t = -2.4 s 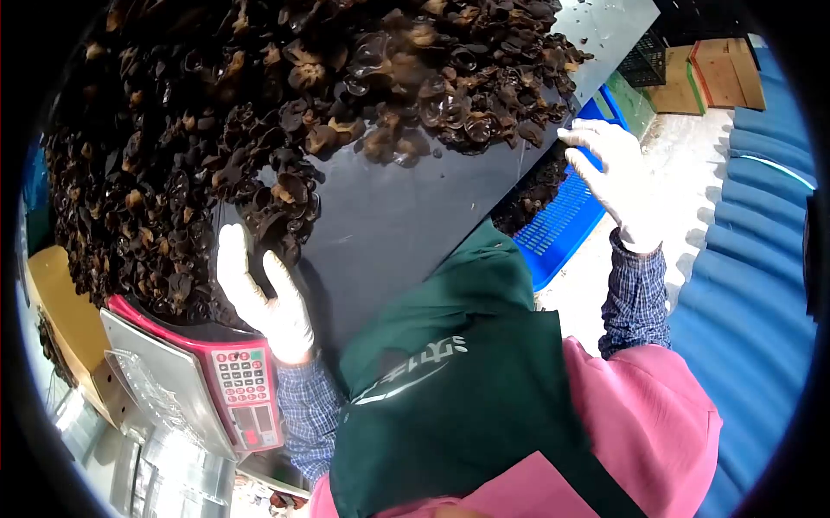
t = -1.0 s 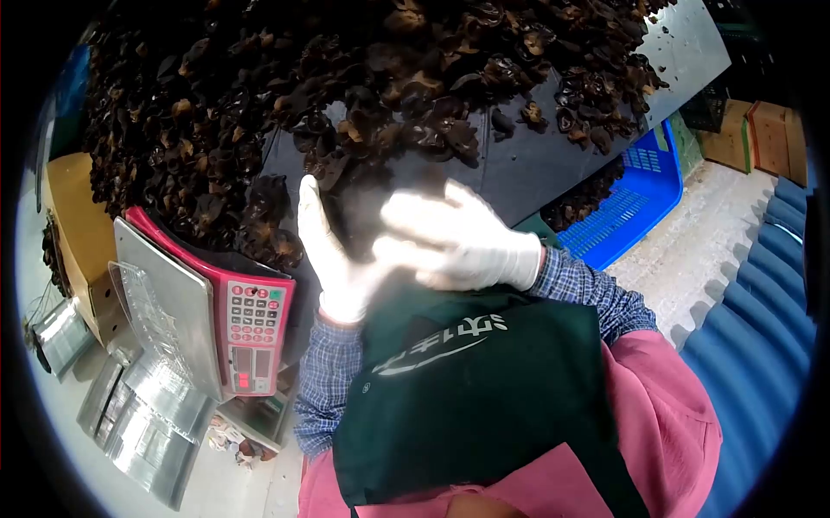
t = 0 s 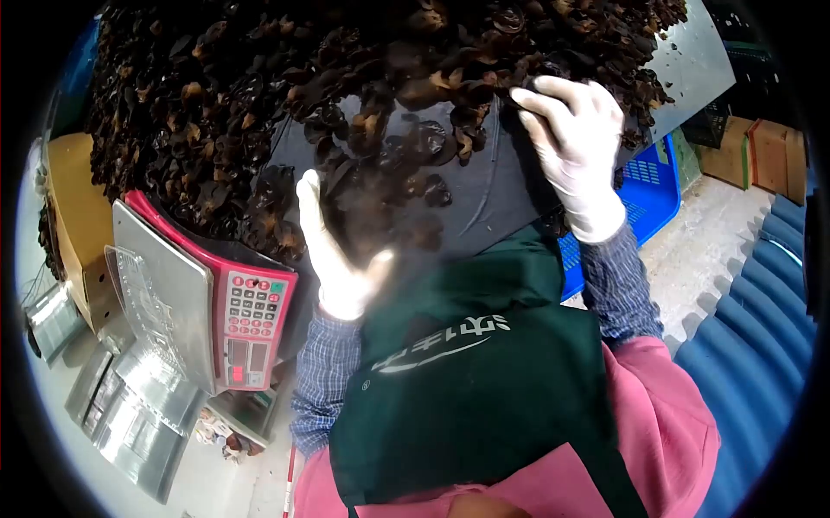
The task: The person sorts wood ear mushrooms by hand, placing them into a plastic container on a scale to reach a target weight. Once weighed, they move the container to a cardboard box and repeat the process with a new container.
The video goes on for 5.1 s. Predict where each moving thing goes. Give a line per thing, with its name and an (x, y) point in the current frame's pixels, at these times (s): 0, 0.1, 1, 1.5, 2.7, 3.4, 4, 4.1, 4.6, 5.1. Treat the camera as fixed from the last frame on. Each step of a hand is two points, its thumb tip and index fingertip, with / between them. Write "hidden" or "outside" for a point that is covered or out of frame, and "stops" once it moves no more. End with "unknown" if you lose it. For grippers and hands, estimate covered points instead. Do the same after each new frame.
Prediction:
handful of wood ear mushrooms: hidden hidden hidden hidden (393, 192) (393, 192) (393, 192) (393, 192) (382, 207) (373, 175)
right hand: (527, 118)/(525, 99) (577, 171)/(575, 151) (423, 153)/(418, 96) (385, 165)/(351, 105) (576, 206)/(566, 197) (401, 159)/(401, 139) (511, 240)/(523, 165) (457, 254)/(456, 172) (400, 227)/(346, 171) (379, 190)/(337, 139)

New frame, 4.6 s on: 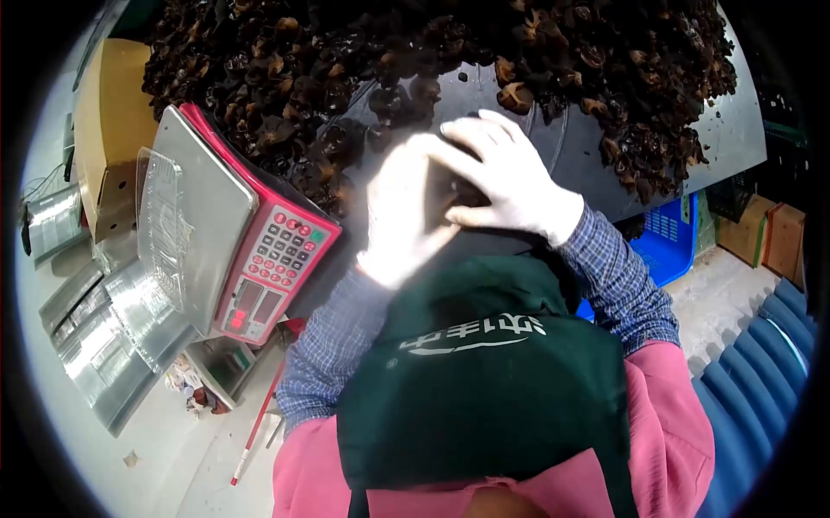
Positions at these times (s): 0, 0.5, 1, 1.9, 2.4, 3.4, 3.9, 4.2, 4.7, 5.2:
handful of wood ear mushrooms: (447, 185) (449, 153) (141, 221) (178, 235) (178, 235) (178, 235) (178, 235) (178, 235) hidden hidden
handful of wood ear mushrooms: hidden hidden hidden (471, 166) (471, 166) (473, 172) (418, 169) (186, 230) (162, 223) hidden
left hand: (463, 219)/(436, 144) (455, 176)/(434, 113) (169, 230)/(111, 212) (195, 258)/(139, 239) (169, 273)/(122, 252) (468, 220)/(433, 125) (428, 213)/(388, 130) (211, 258)/(141, 222) (186, 279)/(135, 265) (155, 289)/(117, 288)
right hand: (456, 209)/(428, 140) (452, 168)/(433, 108) (148, 220)/(102, 223) (207, 136)/(174, 118) (474, 239)/(498, 157) (489, 200)/(487, 121) (439, 197)/(400, 136) (206, 234)/(140, 226) (184, 194)/(147, 181) (138, 225)/(123, 222)

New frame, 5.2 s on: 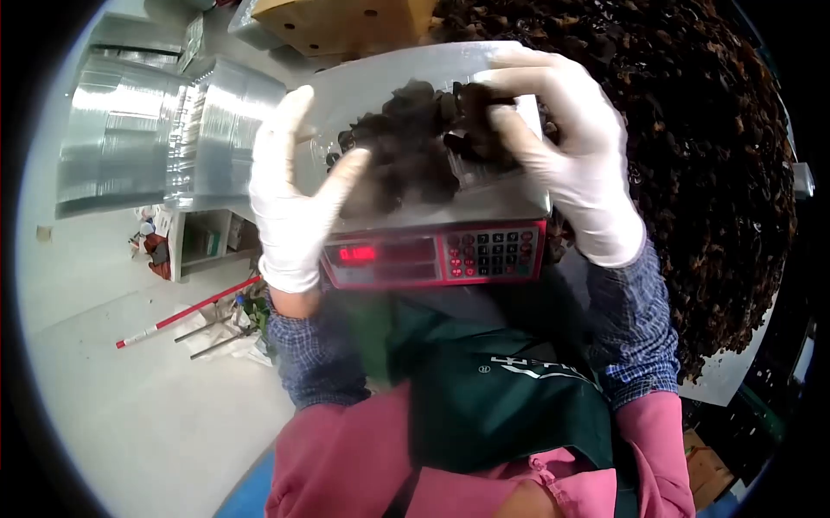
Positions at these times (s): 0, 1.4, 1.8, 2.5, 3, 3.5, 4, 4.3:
clear plastic container: (421, 145) (421, 145) (421, 145) (421, 145) (421, 145) (421, 145) (423, 125) (331, 2)
small dark wood ear mushroom: hidden hidden (616, 235) (507, 120) hidden hidden hidden hidden
left hand: (361, 154)/(313, 92) (434, 208)/(424, 109) (505, 192)/(523, 127) (489, 206)/(503, 146) (295, 199)/(278, 155) (325, 194)/(318, 173) (315, 172)/(315, 152) (226, 67)/(234, 54)
right hand: (502, 117)/(499, 93) (629, 250)/(635, 247) (612, 253)/(621, 222) (530, 122)/(529, 106) (611, 117)/(588, 100) (581, 156)/(569, 147) (541, 133)/(545, 137) outside

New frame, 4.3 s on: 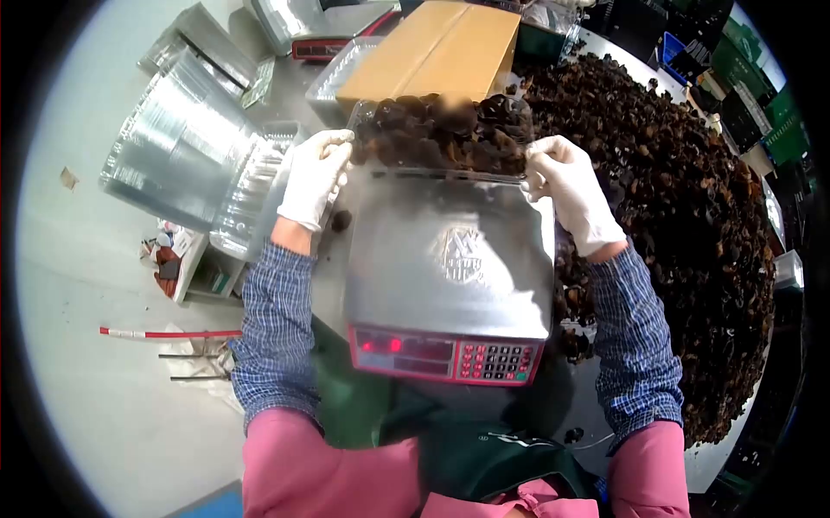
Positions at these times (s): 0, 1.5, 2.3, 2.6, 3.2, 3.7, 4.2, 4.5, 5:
clear plastic container: (441, 135) (536, 102) stops
clear plastic container: hidden (459, 235) (492, 266) stops
brown wood ear mushroom: hidden hidden (594, 336) (525, 255) (442, 250) stops
small clump of wood ear mushrooms: hidden hidden hidden hidden (606, 341) (561, 258) (495, 271) stops
left hand: (349, 148)/(354, 138) (414, 267)/(412, 259) (539, 405)/(556, 391) (532, 415)/(543, 402) (528, 404)/(544, 390) (533, 410)/(546, 396) (523, 409)/(538, 393) (531, 414)/(546, 398) (539, 422)/(557, 409)
right hand: (531, 156)/(530, 158) (635, 405)/(637, 392) (619, 350)/(608, 350) (587, 307)/(578, 295) (607, 347)/(619, 330) (579, 288)/(577, 253) (579, 272)/(580, 256) (554, 367)/(558, 344) (564, 385)/(586, 346)

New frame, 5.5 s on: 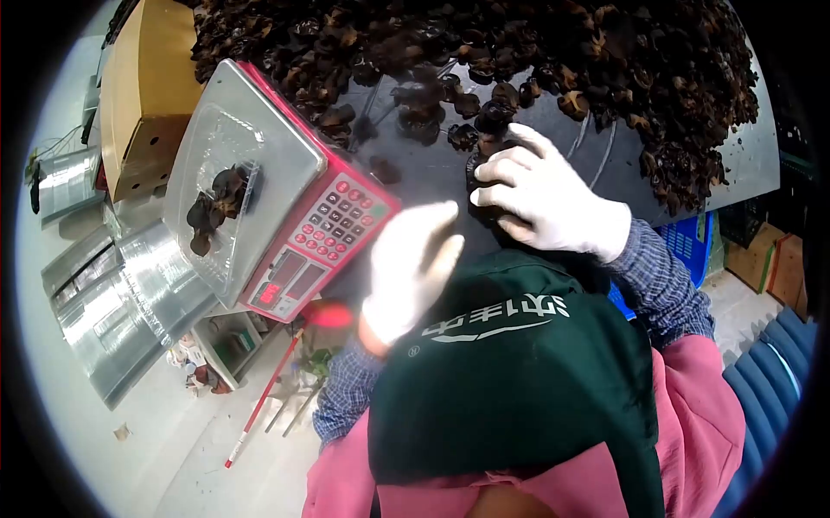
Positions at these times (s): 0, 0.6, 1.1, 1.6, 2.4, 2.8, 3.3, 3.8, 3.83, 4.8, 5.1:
handful of wood ear mushrooms: (490, 175) (544, 200) (544, 200) (544, 200) (544, 200) (544, 200) (544, 200) (523, 194) (522, 194) (211, 197) (230, 187)
left hand: (449, 238)/(450, 209) (481, 192)/(490, 171) (473, 144)/(460, 101) (482, 205)/(482, 166) (457, 187)/(459, 152) (456, 178)/(461, 144) (481, 243)/(460, 158) (501, 220)/(511, 150) (504, 222)/(511, 153) (214, 240)/(175, 208) (190, 260)/(154, 234)
right hand: (503, 210)/(482, 192) (546, 195)/(536, 170) (526, 125)/(514, 92) (568, 189)/(565, 173) (513, 167)/(516, 154) (630, 202)/(628, 166) (573, 255)/(589, 183) (534, 200)/(530, 158) (532, 202)/(529, 161) (212, 170)/(181, 154) (180, 123)/(168, 116)

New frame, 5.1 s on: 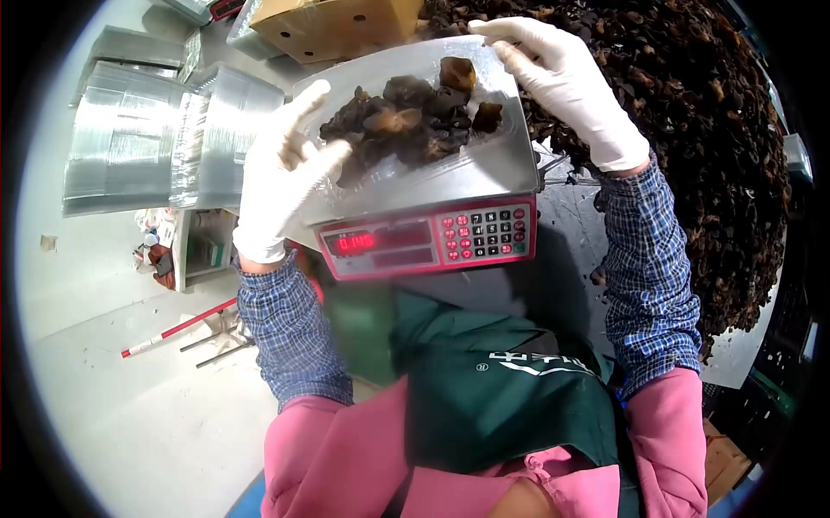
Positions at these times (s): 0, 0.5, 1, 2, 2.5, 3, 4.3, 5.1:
handful of wood ear mushrooms: hidden hidden hidden (613, 269) (617, 282) (604, 294) (409, 142) (431, 138)
left hand: (343, 151)/(326, 92) (388, 143)/(387, 100) (442, 176)/(393, 84) unknown
right hand: (491, 53)/(474, 31) (619, 144)/(617, 126) (722, 135)/(737, 123) (652, 321)/(673, 303) (628, 303)/(651, 281) (607, 352)/(647, 322) (442, 147)/(427, 118) (608, 302)/(604, 282)

